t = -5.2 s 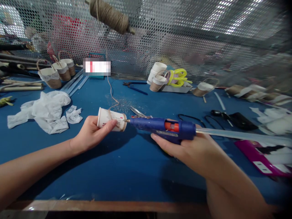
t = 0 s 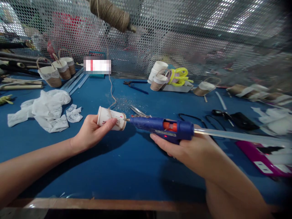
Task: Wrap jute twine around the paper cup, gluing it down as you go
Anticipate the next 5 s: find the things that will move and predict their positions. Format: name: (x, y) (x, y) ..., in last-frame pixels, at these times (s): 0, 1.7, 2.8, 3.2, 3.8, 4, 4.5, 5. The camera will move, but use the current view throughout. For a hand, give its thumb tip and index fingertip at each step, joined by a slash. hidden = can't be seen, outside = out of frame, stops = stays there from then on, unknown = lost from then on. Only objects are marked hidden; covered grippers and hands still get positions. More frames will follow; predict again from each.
white paper cup: (112, 119) (111, 119) (113, 121) (114, 123) (112, 118) (112, 120) (114, 122) (124, 145)
blue hot glue gun: (165, 129) hidden hidden (165, 125) (181, 109) (187, 103) (159, 102) (164, 107)
strand of jute twine: (113, 97) (113, 97) (115, 98) (115, 99) (113, 96) (111, 95) (110, 95) (104, 109)
left hand: (115, 121)/(118, 127) (115, 122)/(115, 131) (116, 127)/(111, 136) (117, 129)/(111, 138) (116, 121)/(117, 129) (116, 118)/(118, 124) (118, 124)/(120, 129) (126, 156)/(125, 162)

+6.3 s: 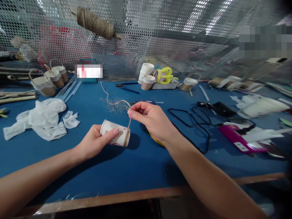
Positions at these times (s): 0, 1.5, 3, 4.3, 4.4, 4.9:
white paper cup: (115, 133) (113, 132) (107, 124) stops
strand of jute twine: (118, 102) (111, 111) (103, 100) stops
left hand: (121, 130)/(123, 135) (117, 132)/(118, 140) (110, 115)/(113, 121) stops
right hand: (127, 111)/(129, 112) (121, 120)/(123, 119) (121, 122)/(121, 126) stops

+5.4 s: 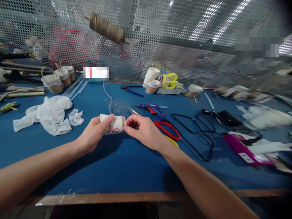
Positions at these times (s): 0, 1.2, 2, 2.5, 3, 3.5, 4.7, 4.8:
white paper cup: (113, 124) (119, 124) (118, 129) (118, 133) (117, 132) (113, 120) stops
blue hot glue gun: (153, 109) (153, 109) (153, 109) (153, 109) (153, 109) (154, 101) (146, 122) (146, 123)
strand of jute twine: (111, 101) (109, 98) (104, 101) (104, 100) (104, 99) (103, 95) stops
left hand: (115, 114)/(117, 121) (123, 129)/(125, 128) (122, 123)/(121, 134) (123, 126)/(119, 138) (121, 127)/(122, 135) (115, 117)/(114, 126) (113, 115)/(114, 122) (113, 115)/(114, 122)
right hand: (123, 127)/(126, 128) (131, 119)/(124, 118) (122, 128)/(118, 123) (124, 130)/(119, 128) (154, 102)/(150, 104) (154, 106)/(154, 103) (147, 126)/(138, 128) (149, 127)/(138, 129)

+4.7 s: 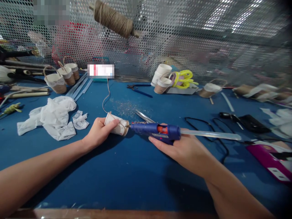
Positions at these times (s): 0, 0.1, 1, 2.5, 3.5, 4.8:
left hand: (119, 121)/(120, 127) (119, 121)/(121, 127) (119, 121)/(120, 128) (121, 124)/(121, 129) (122, 126)/(121, 133) (122, 126)/(122, 133)
right hand: (162, 138)/(148, 137) (163, 138)/(148, 138) (168, 141)/(148, 138) (172, 140)/(152, 141) (165, 133)/(152, 136) (168, 135)/(153, 138)

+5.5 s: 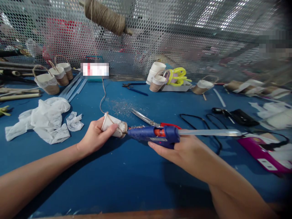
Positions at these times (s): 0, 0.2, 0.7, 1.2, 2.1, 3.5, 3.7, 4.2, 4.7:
white paper cup: (115, 126) (114, 126) (115, 127) (116, 127) (115, 127) (114, 130) (120, 143) stops
blue hot glue gun: (156, 134) (157, 132) (155, 125) (154, 125) (158, 129) (155, 107) (162, 111) stops
strand of jute twine: (103, 99) (103, 99) (103, 99) (103, 99) (104, 99) (100, 100) (104, 106) (130, 99) (142, 96)
left hand: (117, 125)/(120, 128) (117, 125)/(120, 129) (118, 127)/(119, 136) (118, 128)/(118, 136) (117, 127)/(118, 134) (116, 133)/(114, 143) (123, 150)/(119, 162) (125, 145)/(124, 155) (124, 138)/(127, 147)
right hand: (162, 136)/(151, 144) (168, 137)/(150, 140) (151, 132)/(149, 134) (148, 133)/(154, 140) (157, 135)/(149, 141) (150, 107)/(153, 113) (131, 113)/(125, 130) (136, 117)/(135, 120) (144, 108)/(144, 109)

